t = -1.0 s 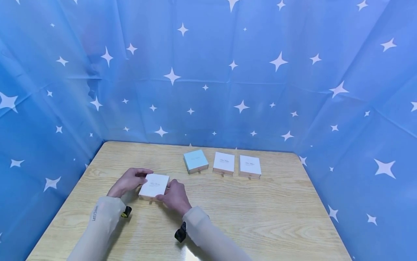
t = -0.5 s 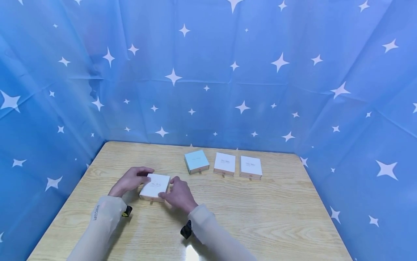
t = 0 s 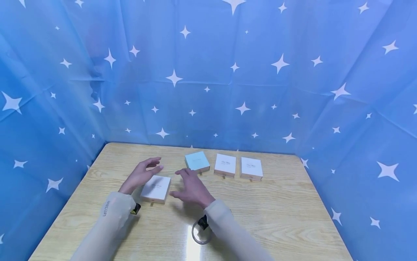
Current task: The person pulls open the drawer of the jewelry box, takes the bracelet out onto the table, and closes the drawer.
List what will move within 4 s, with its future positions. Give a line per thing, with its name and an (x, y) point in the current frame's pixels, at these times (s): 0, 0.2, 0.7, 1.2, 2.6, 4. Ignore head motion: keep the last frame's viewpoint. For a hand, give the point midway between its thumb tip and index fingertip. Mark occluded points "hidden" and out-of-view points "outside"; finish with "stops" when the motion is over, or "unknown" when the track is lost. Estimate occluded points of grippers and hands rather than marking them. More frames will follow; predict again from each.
light blue jewelry box: (197, 162) (197, 162) (197, 162) (197, 163) (197, 163) (195, 173)
left hand: (166, 162) (173, 158) (186, 154) (191, 152) (195, 158) (193, 173)
right hand: (178, 182) (186, 177) (204, 163) (208, 161) (207, 168) (206, 171)

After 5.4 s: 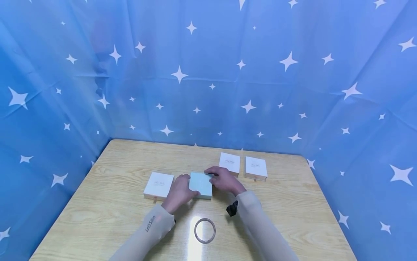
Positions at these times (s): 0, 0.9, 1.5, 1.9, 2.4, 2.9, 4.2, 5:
left hand: (200, 187) (212, 183) (211, 187) stops
right hand: (212, 176) (219, 179) (218, 185) (218, 187) (218, 187) (218, 187) (226, 188) (232, 189)

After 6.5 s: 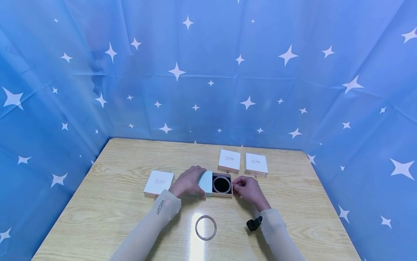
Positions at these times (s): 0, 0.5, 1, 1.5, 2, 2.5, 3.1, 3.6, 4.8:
grayish bangle bracelet: (222, 185) (222, 185) (222, 185) (221, 185) (221, 185) (221, 185) (221, 183) (221, 181) (223, 195)
right hand: (239, 186) (235, 180) (225, 184) (220, 184) (220, 184) (219, 184) (217, 183) (219, 180) (222, 196)

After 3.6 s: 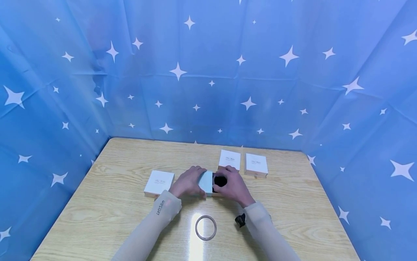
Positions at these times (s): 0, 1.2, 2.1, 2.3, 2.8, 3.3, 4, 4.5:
grayish bangle bracelet: (222, 181) (224, 195) (230, 227) (230, 229) stops
right hand: (219, 181) (222, 196) (228, 230) (228, 234) (227, 234) (227, 230) (233, 193) (237, 179)

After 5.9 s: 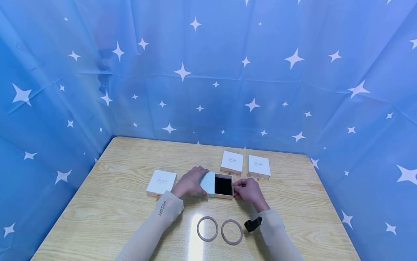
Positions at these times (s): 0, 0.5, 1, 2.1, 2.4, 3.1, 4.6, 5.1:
right hand: (240, 188) (239, 188) (237, 188) (229, 186) (227, 187) (225, 186) (220, 186) (221, 181)

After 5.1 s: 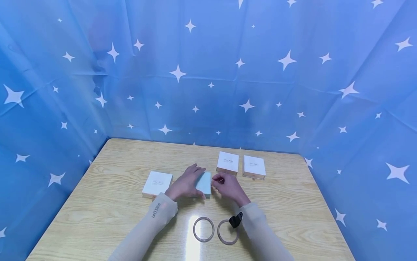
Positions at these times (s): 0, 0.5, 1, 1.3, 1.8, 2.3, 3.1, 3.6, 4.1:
light blue jewelry box: (201, 184) (200, 184) (199, 184) (199, 184) (199, 184) (199, 185) (195, 187) (188, 189) (188, 189)
left hand: (210, 183) (203, 175) (198, 185) (198, 186) (197, 185) (196, 184) (193, 179) (189, 180) (193, 175)
right hand: (217, 181) (216, 176) (213, 177) (212, 178) (212, 179) (213, 183) (207, 190) (201, 193) (202, 192)

